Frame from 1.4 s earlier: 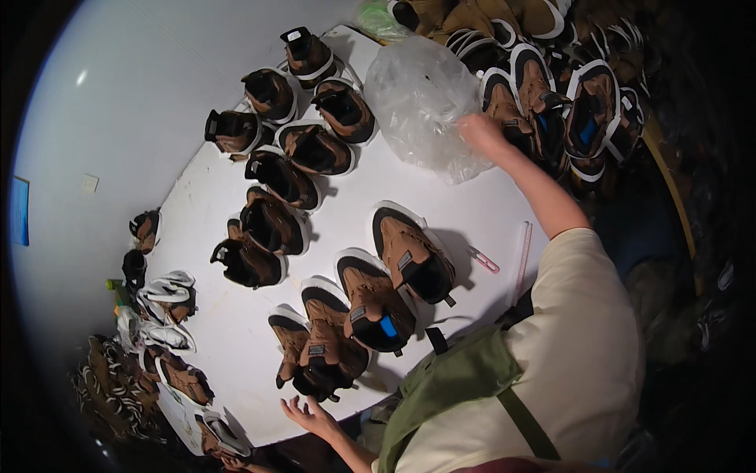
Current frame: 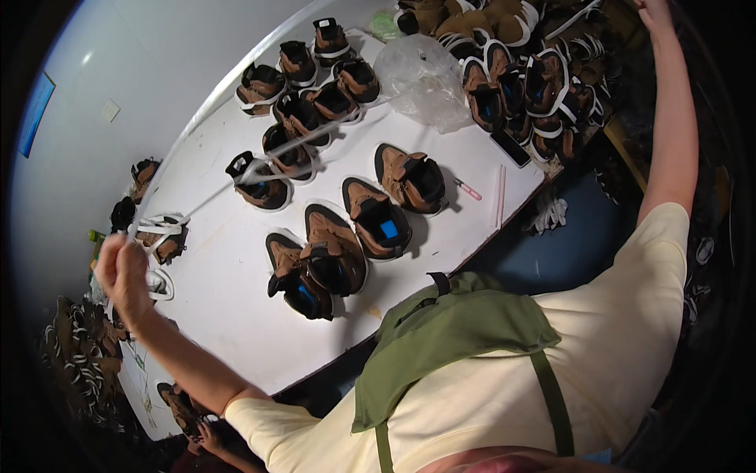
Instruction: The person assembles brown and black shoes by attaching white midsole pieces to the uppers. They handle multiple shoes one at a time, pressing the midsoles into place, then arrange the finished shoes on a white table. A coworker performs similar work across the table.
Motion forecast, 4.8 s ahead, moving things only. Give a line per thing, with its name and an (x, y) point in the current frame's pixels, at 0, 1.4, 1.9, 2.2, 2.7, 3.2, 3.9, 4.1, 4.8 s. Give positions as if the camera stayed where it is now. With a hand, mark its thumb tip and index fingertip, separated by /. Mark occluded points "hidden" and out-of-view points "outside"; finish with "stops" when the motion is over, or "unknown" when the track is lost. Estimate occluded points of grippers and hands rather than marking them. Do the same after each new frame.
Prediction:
long white string: (254, 57) (273, 343) (98, 187) (181, 199) (314, 218) (329, 215) (358, 144) (359, 153) (255, 351)
brown and black shoe upper: (376, 218) (376, 218) (376, 218) (376, 218) (376, 218) (376, 218) (376, 218) (376, 218) (390, 231)
left hand: (127, 241)/(130, 240) (124, 401)/(109, 394) unknown

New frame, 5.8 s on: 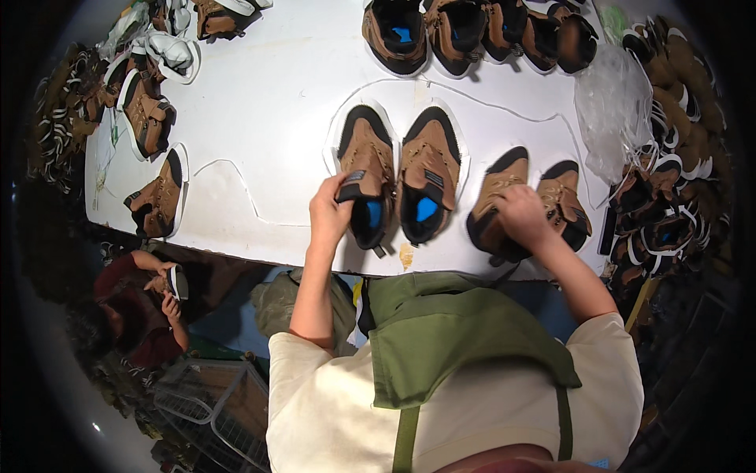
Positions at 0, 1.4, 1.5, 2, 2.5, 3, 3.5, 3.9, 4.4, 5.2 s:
long white string: (396, 79) (396, 79) (396, 79) (396, 79) (396, 79) (396, 79) (396, 79) (396, 79) (404, 114) (421, 119)
brown and black shoe upper: (365, 175) (339, 186) (346, 187) (360, 201) (367, 177) (357, 167) (360, 161) (361, 159) (360, 158) (365, 162)
brown and black shoe upper: (430, 171) (430, 171) (430, 171) (430, 171) (430, 171) (430, 171) (430, 171) (433, 195) stops
brown and black shoe upper: (499, 203) (515, 198) stops
left hand: (349, 197)/(346, 174) (288, 207)/(285, 193) (293, 205)/(293, 191) (331, 220)/(346, 208) (310, 192)/(326, 192) (329, 194)/(320, 185) (366, 171)/(347, 148) (371, 160)/(353, 137) (363, 162)/(336, 141) (369, 162)/(349, 142)
right hand: (499, 212)/(496, 201) (394, 164)/(391, 160) (390, 150)/(386, 146) (367, 190)/(374, 179) (381, 159)/(382, 146) (365, 152)/(369, 136) (367, 157)/(376, 150) (438, 231)/(450, 190) (461, 120)/(457, 110) (450, 195)/(456, 166)

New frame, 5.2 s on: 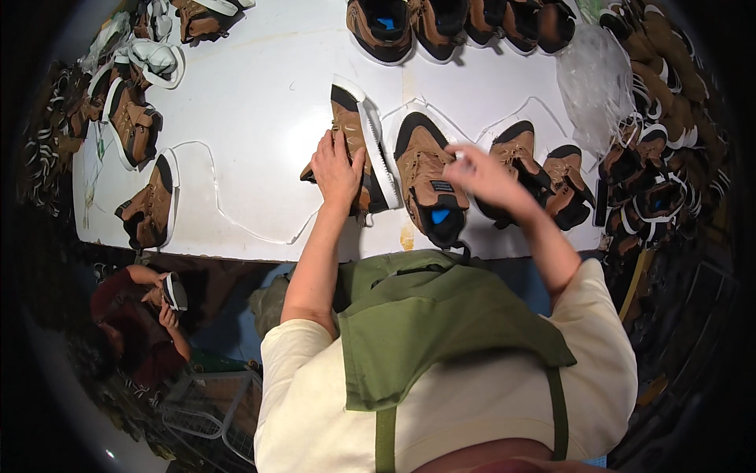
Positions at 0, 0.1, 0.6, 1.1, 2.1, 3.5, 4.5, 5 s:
brown and black shoe upper: (357, 151) (361, 155) (364, 156) (365, 158) (364, 162) (326, 168) (329, 162) (330, 159)
brown and black shoe upper: (430, 177) (428, 178) (438, 182) (460, 180) (465, 134) (405, 172) (390, 160) (374, 143)
left hand: (361, 151)/(339, 132) (366, 151)/(345, 132) (367, 148)/(347, 129) (369, 148)/(354, 133) (367, 156)/(361, 145) (361, 163)/(360, 147) (312, 144)/(343, 139) (296, 146)/(326, 143)
right hand: (446, 175)/(448, 146) (432, 215)/(443, 169) (471, 206)/(463, 173) (520, 207)/(506, 168) (527, 123)/(514, 106) (382, 101)/(380, 91) (416, 121)/(410, 124) (364, 141)/(354, 162)

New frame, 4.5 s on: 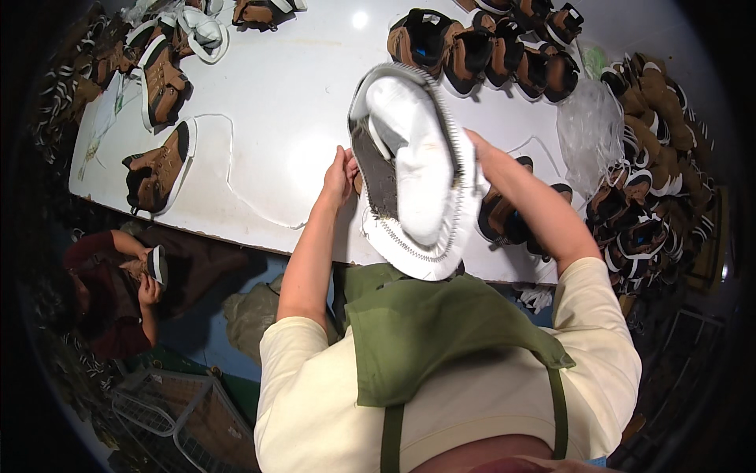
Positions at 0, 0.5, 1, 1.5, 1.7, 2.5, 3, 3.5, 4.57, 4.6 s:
brown and black shoe upper: (411, 169) (400, 151) (376, 186) (372, 154) (383, 159) (390, 151) (387, 154) (388, 156) (383, 126) (383, 126)
brown and black shoe upper: (502, 210) (502, 210) (502, 210) (502, 210) (502, 210) (502, 210) (502, 210) (488, 196) (425, 171) (417, 169)
left hand: (340, 143)/(366, 146) (330, 137)/(354, 144) (340, 118)/(342, 137) (328, 94)/(328, 97) (359, 96)/(354, 100) (397, 175)/(388, 147) (399, 181)/(395, 154) (397, 181)/(395, 156) (412, 185)/(408, 161) (411, 186)/(408, 163)
right hand: (442, 137)/(436, 139) (393, 146)/(381, 161) (372, 155)/(353, 162) (417, 172)/(407, 168) (454, 140)/(454, 129) (390, 169)/(384, 140) (446, 159)/(435, 143) (509, 187)/(516, 188) (458, 147)/(450, 141) (447, 144)/(440, 139)

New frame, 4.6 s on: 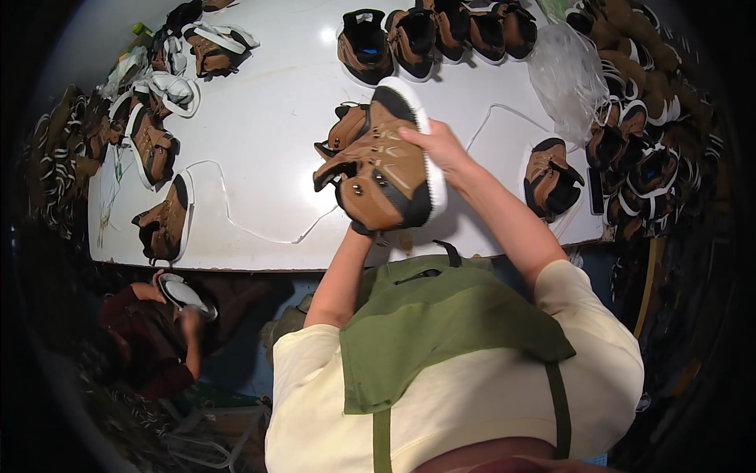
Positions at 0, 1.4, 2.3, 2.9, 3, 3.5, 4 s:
brown and black shoe upper: (385, 163) (355, 167) (359, 173) (345, 171) (341, 174) (349, 176) (327, 190)
brown and black shoe upper: (552, 180) (552, 180) (552, 180) (552, 176) (550, 175) (520, 185) (384, 159)
left hand: (389, 181)/(381, 160) (327, 168)/(298, 156) (380, 190)/(365, 170) (363, 184)/(352, 168) (364, 185)/(353, 168) (379, 183)/(363, 165) (369, 175)/(364, 163)
right hand: (402, 131)/(397, 128) (359, 133)/(362, 126) (443, 196)/(442, 188) (532, 214)/(549, 202) (535, 210)/(551, 205) (608, 150)/(581, 123) (312, 85)/(337, 96)

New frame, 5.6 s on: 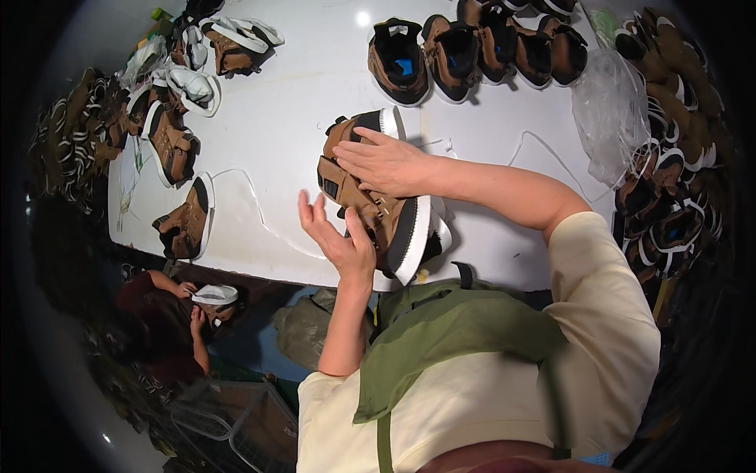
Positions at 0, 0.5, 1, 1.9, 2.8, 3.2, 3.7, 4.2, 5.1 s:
brown and black shoe upper: (376, 195) (381, 174) (376, 173) (375, 181) (376, 183) (377, 178) (376, 172) (374, 179) (381, 185)
brown and black shoe upper: hidden outside outside outside (501, 153) (462, 163) (466, 174) stops
brown and black shoe upper: hidden hidden hidden outside outside outside outside outside (514, 100)
left hand: (354, 206)/(318, 190) (398, 208)/(353, 178) (402, 220)/(355, 191) (401, 217)/(358, 187) (403, 204)/(360, 175) (399, 217)/(357, 184) (402, 225)/(360, 193) (403, 215)/(362, 187) (416, 186)/(375, 154)
right hand: (361, 186)/(340, 157) (360, 181)/(344, 170) outside outside (530, 149)/(534, 140) (490, 193)/(488, 192) outside outside (546, 8)/(553, 32)

